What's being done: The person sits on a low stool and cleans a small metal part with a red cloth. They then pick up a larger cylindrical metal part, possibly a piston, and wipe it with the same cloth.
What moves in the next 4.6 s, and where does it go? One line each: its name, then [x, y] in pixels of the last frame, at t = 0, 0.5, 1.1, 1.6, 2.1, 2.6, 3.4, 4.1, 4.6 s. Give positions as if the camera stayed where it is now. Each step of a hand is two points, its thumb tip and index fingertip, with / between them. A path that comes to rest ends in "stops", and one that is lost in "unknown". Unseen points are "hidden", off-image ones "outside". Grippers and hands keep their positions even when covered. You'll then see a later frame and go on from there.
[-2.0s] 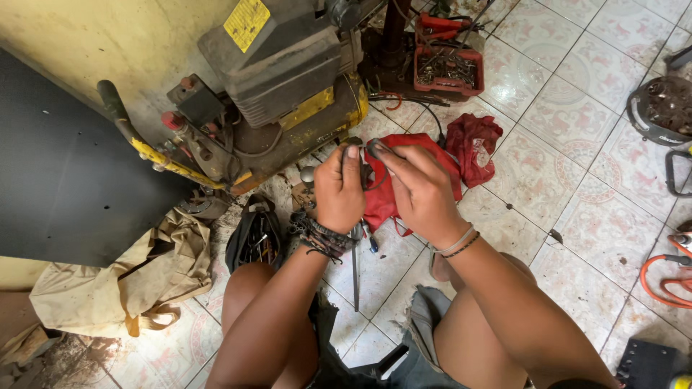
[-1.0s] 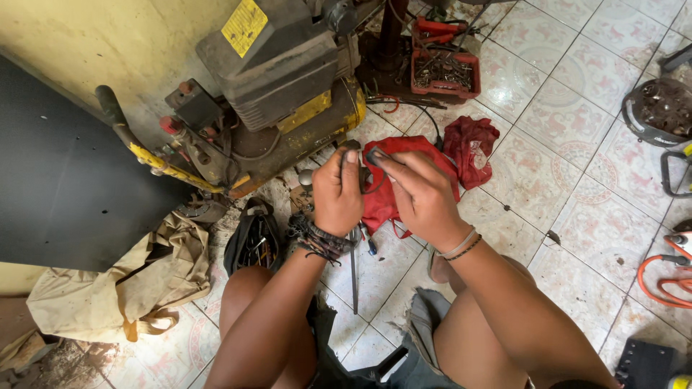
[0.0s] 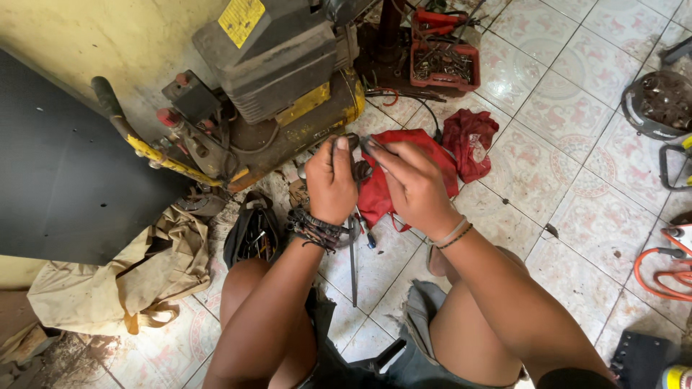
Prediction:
thin metal piston ring: [358, 161] [365, 162] [357, 160] [361, 162] [357, 160] [361, 161] [367, 162] [382, 176] [384, 177]
small folded gray sandpaper piece: [367, 144] [375, 141] [375, 144] [375, 146] [372, 147] [370, 146] [410, 124] [403, 160] [401, 162]
left hand: [339, 147]/[351, 166] [351, 150]/[361, 173] [341, 147]/[352, 168] [347, 148]/[360, 172] [339, 147]/[352, 167] [350, 150]/[360, 173] [349, 148]/[362, 177] [375, 161]/[376, 184] [373, 160]/[378, 183]
right hand: [385, 167]/[367, 155] [390, 165]/[374, 150] [391, 167]/[375, 154] [393, 171]/[375, 157] [388, 171]/[371, 159] [387, 167]/[369, 155] [423, 142]/[413, 128] [397, 164]/[394, 166] [394, 165]/[392, 169]

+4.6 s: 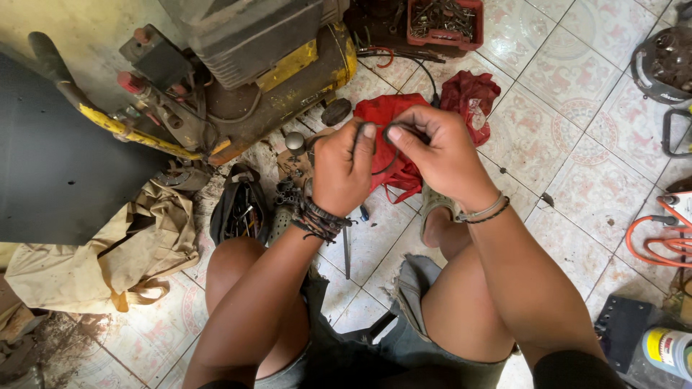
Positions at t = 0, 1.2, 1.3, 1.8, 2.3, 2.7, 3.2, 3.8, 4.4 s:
thin metal piston ring: [379, 150] [366, 143] [366, 145] [352, 161] [334, 166] [332, 165] stops
small folded gray sandpaper piece: [398, 132] [387, 133] [384, 124] [367, 135] [352, 154] [348, 147] [360, 147] [348, 154] [348, 158]
left hand: [366, 131]/[372, 157] [355, 125]/[358, 150] [359, 126]/[362, 149] [347, 143]/[345, 165] [325, 156]/[331, 164] [333, 159]/[333, 169] [330, 159]/[335, 177] [305, 151]/[321, 162] [304, 153]/[324, 166]
right hand: [390, 136]/[388, 140] [381, 142]/[382, 145] [387, 130]/[389, 143] [368, 140]/[367, 158] [342, 168]/[343, 167] [350, 157]/[352, 168] [358, 154]/[357, 162] [346, 167]/[346, 167] [345, 168]/[348, 171]

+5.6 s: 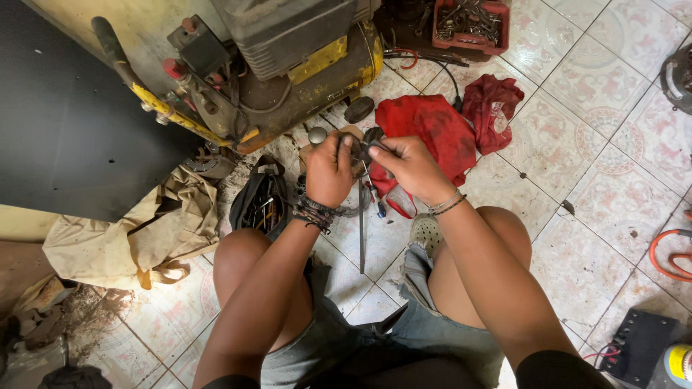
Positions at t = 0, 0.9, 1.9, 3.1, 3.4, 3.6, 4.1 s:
thin metal piston ring: [358, 158] [371, 160] [367, 159] [372, 165] [371, 160] [370, 157] [364, 155]
small folded gray sandpaper piece: [375, 148] [378, 143] [386, 149] [385, 147] [388, 149] [391, 146] [380, 149]
left hand: [342, 142]/[351, 150] [372, 158]/[363, 165] [365, 150]/[359, 166] [377, 159]/[369, 169] [371, 152]/[362, 164] [361, 146]/[361, 161] [353, 142]/[355, 151]
right hand: [373, 156]/[382, 173] [378, 153]/[386, 176] [385, 158]/[397, 178] [380, 154]/[388, 174] [384, 153]/[393, 174] [388, 150]/[392, 170] [378, 154]/[381, 174]

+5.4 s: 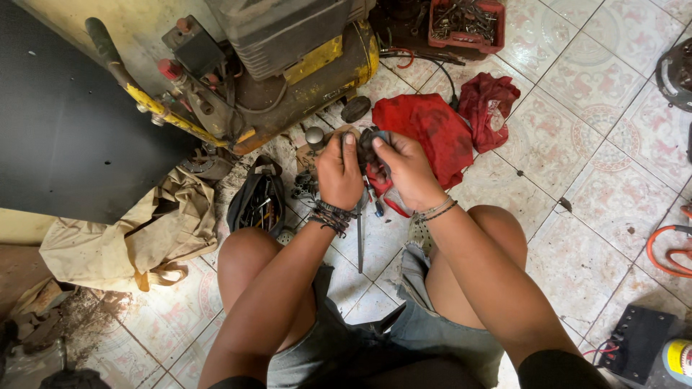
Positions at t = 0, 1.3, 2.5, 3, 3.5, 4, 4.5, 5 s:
thin metal piston ring: [360, 151] [358, 149] [371, 159] [374, 161] [363, 149] [360, 147] [367, 156] [368, 155]
left hand: [346, 142]/[356, 147] [341, 131]/[353, 156] [368, 148]/[361, 174] [376, 150]/[368, 174] [351, 135]/[358, 156] [342, 137]/[351, 157] [367, 145]/[362, 168] [364, 143]/[361, 163]
right hand: [377, 147]/[373, 156] [366, 150]/[369, 150] [381, 150]/[384, 162] [389, 142]/[388, 163] [377, 140]/[375, 152] [375, 149]/[375, 151] [383, 150]/[385, 161] [383, 152]/[388, 165]

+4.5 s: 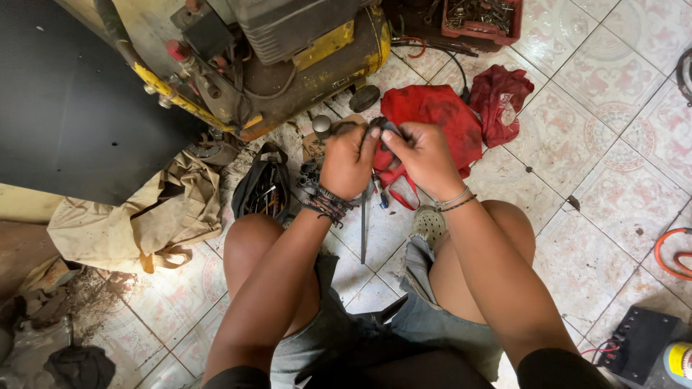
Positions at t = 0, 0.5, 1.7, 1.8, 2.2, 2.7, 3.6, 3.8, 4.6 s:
thin metal piston ring: [376, 145] [377, 144] [378, 145] [372, 143] [364, 137] [373, 148] [372, 144] [373, 148] [377, 147]
left hand: [376, 133]/[371, 156] [373, 131]/[370, 152] [375, 131]/[370, 150] [359, 122]/[364, 138] [345, 119]/[355, 137] [370, 131]/[370, 148] [363, 127]/[364, 141] [367, 132]/[368, 144] [371, 128]/[369, 147]
right hand: [392, 140]/[394, 151] [393, 142]/[397, 155] [386, 138]/[387, 153] [378, 145]/[384, 145] [388, 139]/[387, 147] [394, 143]/[396, 154] [394, 132]/[391, 150] [387, 137]/[389, 153] [386, 144]/[397, 156]

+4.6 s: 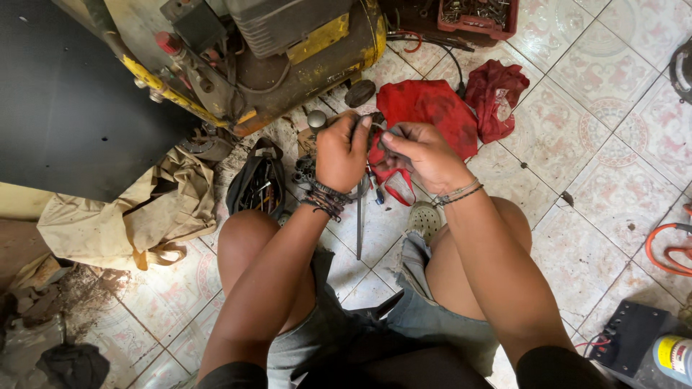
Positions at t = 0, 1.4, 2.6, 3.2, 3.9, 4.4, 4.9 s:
thin metal piston ring: [372, 143] [371, 139] [369, 139] [377, 142] [368, 134] [363, 130] [363, 131]
small folded gray sandpaper piece: [388, 136] [388, 131] [408, 125] [391, 124] [390, 124] [380, 123] [380, 123]
left hand: [366, 124]/[364, 142] [365, 122]/[365, 137] [362, 119]/[361, 138] [376, 126]/[373, 146] [350, 116]/[358, 134] [346, 115]/[356, 131] [344, 116]/[357, 130]
right hand: [381, 139]/[392, 152] [383, 140]/[391, 147] [404, 121]/[408, 127] [387, 132]/[395, 145] [386, 129]/[389, 131] [379, 133]/[381, 134] [379, 133]/[381, 133]

